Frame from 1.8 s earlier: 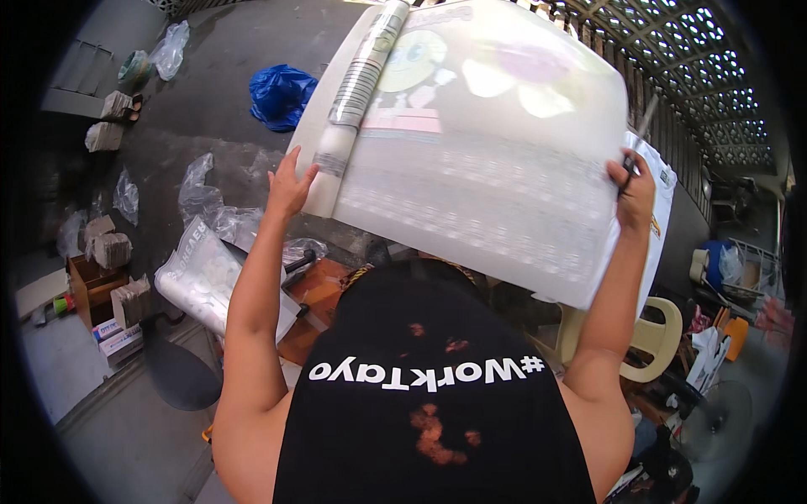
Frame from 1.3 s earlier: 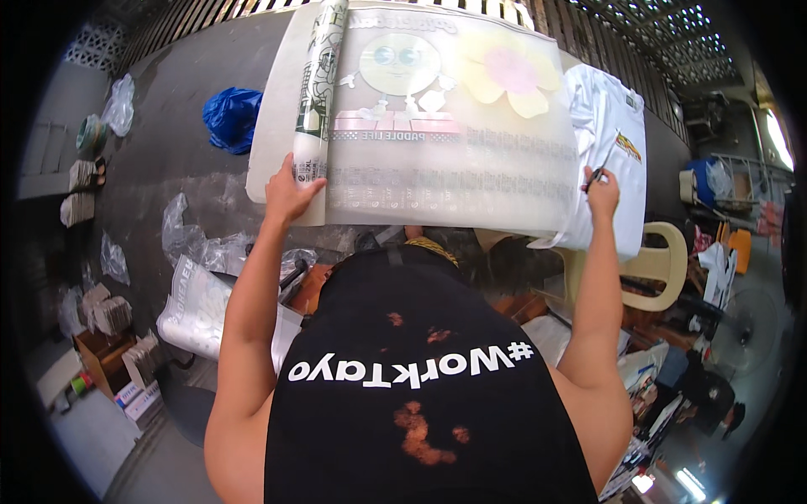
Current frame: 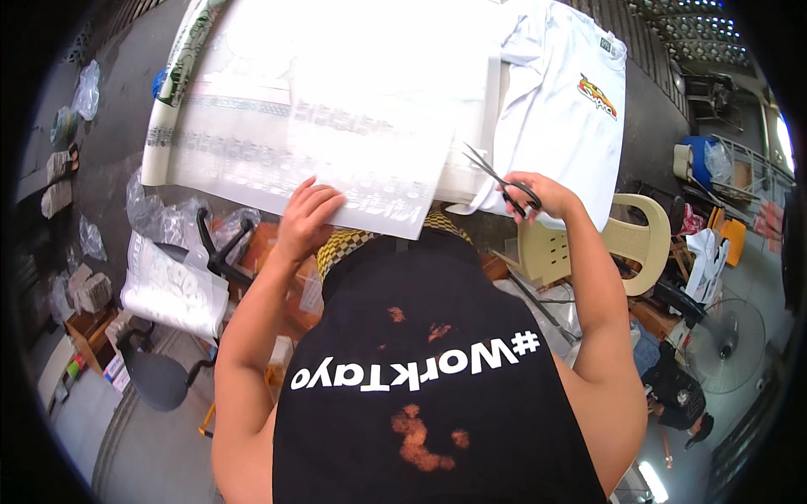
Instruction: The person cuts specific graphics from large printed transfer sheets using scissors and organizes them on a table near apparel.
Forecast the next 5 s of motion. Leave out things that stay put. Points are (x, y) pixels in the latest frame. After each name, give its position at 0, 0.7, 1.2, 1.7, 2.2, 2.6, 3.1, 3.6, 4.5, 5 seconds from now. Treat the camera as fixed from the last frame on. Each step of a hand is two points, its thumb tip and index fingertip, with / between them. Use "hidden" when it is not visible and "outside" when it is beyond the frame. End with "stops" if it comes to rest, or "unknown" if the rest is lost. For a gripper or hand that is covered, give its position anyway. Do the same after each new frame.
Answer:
black-handled scissors: (501, 181) (490, 150) (406, 109) (358, 89) (340, 46) (327, 53) (316, 67) (325, 74) (331, 133) (327, 139)
film strip of size labels: (328, 176) (341, 170) (334, 177) (334, 170) (324, 156) (332, 157) (328, 157) (310, 153) (227, 170) (240, 168)
left hand: (331, 217)/(346, 198) (440, 157)/(432, 160) (443, 161)/(435, 159) (450, 163)/(441, 161) (455, 181)/(448, 180) (464, 181)/(455, 180) (463, 181)/(456, 179) (445, 184)/(435, 183) (212, 154)/(204, 144) (260, 124)/(245, 107)
right hand: (502, 186)/(497, 191) (492, 159)/(494, 160) (405, 117)/(418, 123) (356, 97)/(373, 100) (350, 41)/(354, 42) (339, 41)/(338, 45) (326, 59)/(328, 55) (331, 75)/(336, 77) (332, 144)/(342, 143) (325, 142)/(327, 149)

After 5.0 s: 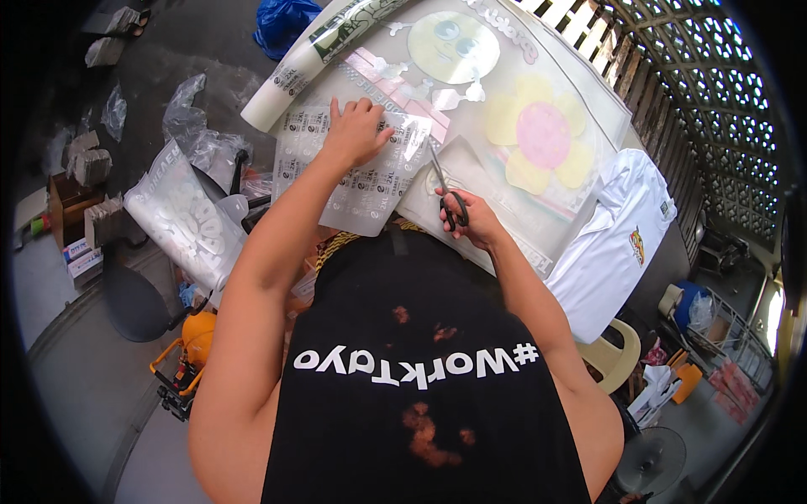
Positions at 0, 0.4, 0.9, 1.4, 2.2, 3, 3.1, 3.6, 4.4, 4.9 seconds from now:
black-handled scissors: (445, 189) (450, 186) (435, 157) (373, 106) (381, 128) (377, 114) (373, 110) (418, 208) (463, 261) (468, 171)
roll of printed transfer film: (318, 53) (318, 53) (318, 53) (318, 53) (335, 31) (322, 36) (317, 38) (334, 29) (336, 21) (336, 21)
film strip of size labels: (353, 166) (344, 163) (354, 174) (353, 172) (312, 129) stops
left hand: (390, 136)/(381, 107) (409, 182)/(398, 172) (409, 187)/(403, 187) (405, 197)/(398, 199) (305, 75)/(306, 53) (293, 76)/(296, 58) (286, 75)/(293, 59) (305, 65)/(298, 34) (435, 156)/(453, 145) (439, 147)/(448, 144)
right hand: (446, 194)/(436, 194) (451, 198)/(448, 196) (426, 161)/(429, 166) (365, 115)/(374, 121) (371, 138)/(379, 134) (362, 123)/(374, 120) (356, 119)/(369, 118) (410, 218)/(409, 210) (456, 257)/(456, 255) (467, 162)/(457, 171)

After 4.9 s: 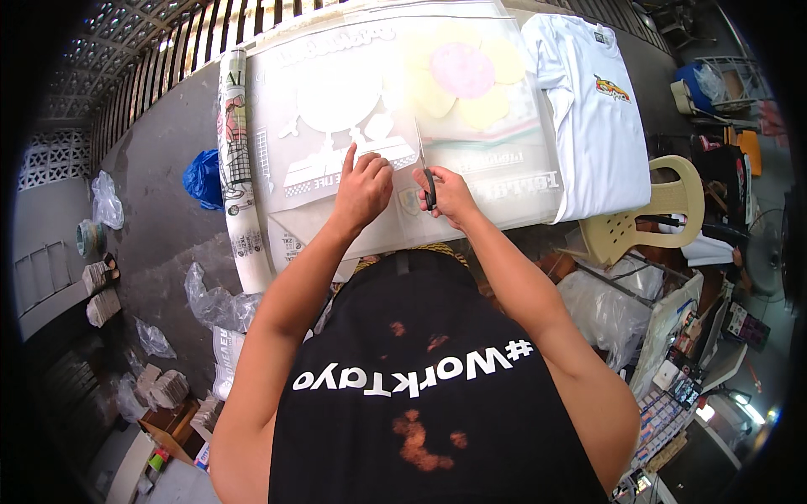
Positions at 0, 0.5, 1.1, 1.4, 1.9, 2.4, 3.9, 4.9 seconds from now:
black-handled scissors: (425, 171) (424, 133) (404, 87) (399, 65) (417, 26) (533, 217) (452, 231) (452, 231)
left hand: (385, 179)/(389, 171) (383, 181)/(386, 176) (378, 184)/(382, 178) (375, 181)/(377, 176) (372, 188)/(376, 182) (472, 193)/(467, 170) (457, 209)/(448, 198) (480, 211)/(476, 201)
right hand: (413, 171)/(416, 180) (411, 138)/(416, 151) (387, 90)/(394, 112) (385, 63)/(387, 86) (399, 30)/(405, 43) (513, 218)/(519, 206) (547, 145)/(534, 163) (512, 189)/(517, 180)

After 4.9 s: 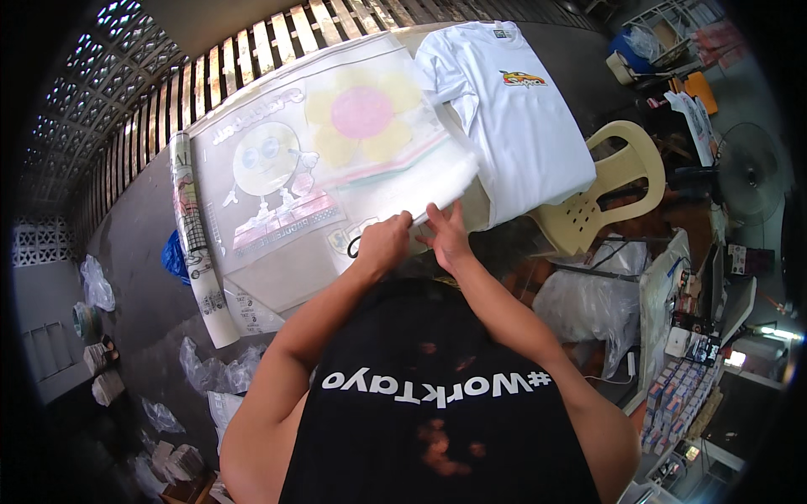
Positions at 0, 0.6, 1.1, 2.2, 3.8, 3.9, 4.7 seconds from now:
black-handled scissors: (356, 246) (300, 196) (332, 213) (318, 321) (428, 184) (428, 184) (443, 180)
roll of printed transfer film: (192, 239) (192, 239) (192, 239) (192, 239) (250, 189) (251, 188) (203, 248)
stack of transfer sheets with flower print: (382, 139) (436, 111) (517, 138) (523, 129) stops
left hand: (408, 234)/(403, 225) (310, 191)/(301, 185) (328, 213)/(318, 210) (316, 278)/(325, 274) (275, 263)/(246, 253) (276, 263)/(247, 252) (226, 299)/(213, 291)
right hand: (431, 204)/(440, 195) (531, 97)/(526, 84) (567, 201)/(565, 193) (363, 313)/(356, 294) (441, 178)/(428, 168) (442, 178)/(428, 169) (463, 175)/(452, 164)

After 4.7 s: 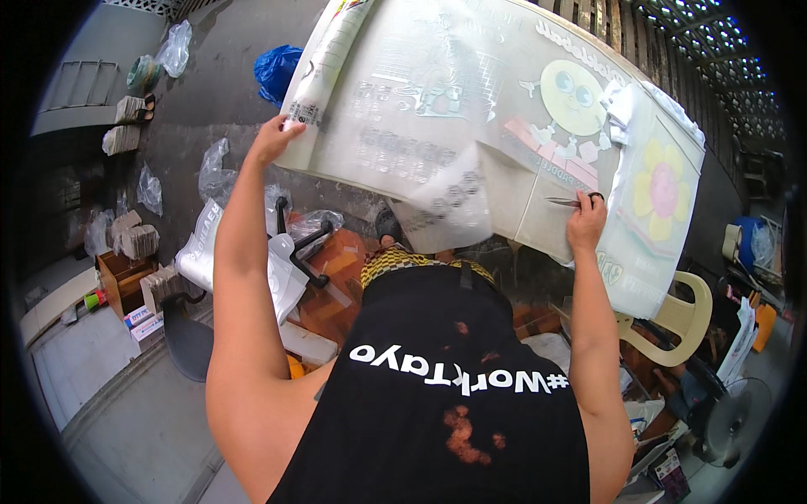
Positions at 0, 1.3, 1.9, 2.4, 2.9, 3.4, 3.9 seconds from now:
black-handled scissors: (576, 202) (484, 343) (473, 293) (343, 218) (346, 187) (337, 164) (327, 138)
roll of printed transfer film: (318, 73) (335, 62) stops
film strip of size labels: (435, 195) (548, 226) (496, 190) stops
left hand: (302, 131)/(294, 116) (570, 229)/(567, 240) (358, 190)/(366, 145) (332, 168)/(337, 161) (332, 168)/(335, 168) (318, 153)/(324, 150) (363, 95)/(392, 108)
right hand: (580, 207)/(581, 191) (478, 343)/(481, 340) (462, 307)/(470, 291) (328, 224)/(341, 216) (331, 189)/(343, 186) (324, 158)/(334, 165) (319, 125)/(325, 139)

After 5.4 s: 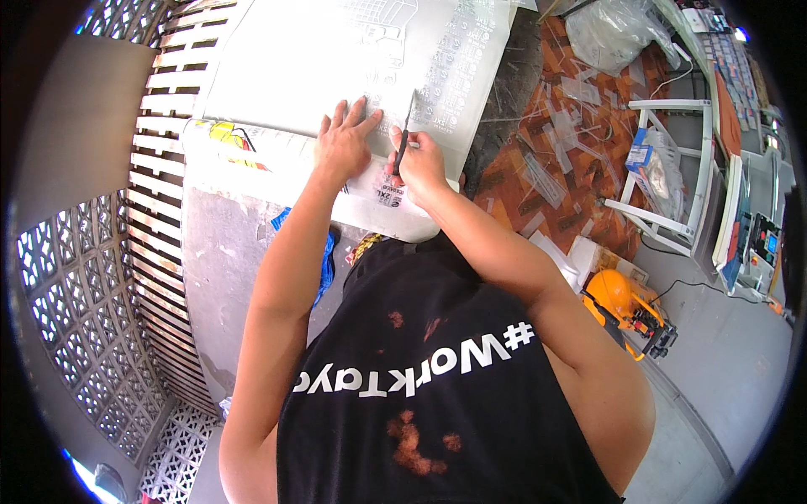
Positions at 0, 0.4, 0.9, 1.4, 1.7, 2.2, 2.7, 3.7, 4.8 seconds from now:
black-handled scissors: (405, 132) (412, 104) (429, 70) (426, 52) (431, 56) (438, 48) (490, 104) (538, 41) outside
film strip of size labels: (460, 69) (460, 69) (460, 69) (460, 69) (460, 69) (460, 69) (460, 69) (503, 7) outside
left hand: (356, 141)/(377, 113) (356, 141)/(377, 114) (356, 141)/(377, 115) (352, 144)/(376, 115) (354, 143)/(374, 117) (353, 141)/(374, 116) (351, 144)/(372, 116) (471, 54)/(467, 46) (327, 206)/(323, 205)
right hand: (392, 128)/(398, 140) (401, 97)/(406, 108) (416, 65)/(420, 76) (414, 45)/(416, 60) (418, 52)/(424, 64) (427, 40)/(430, 57) (471, 102)/(499, 96) (526, 46)/(541, 30) outside

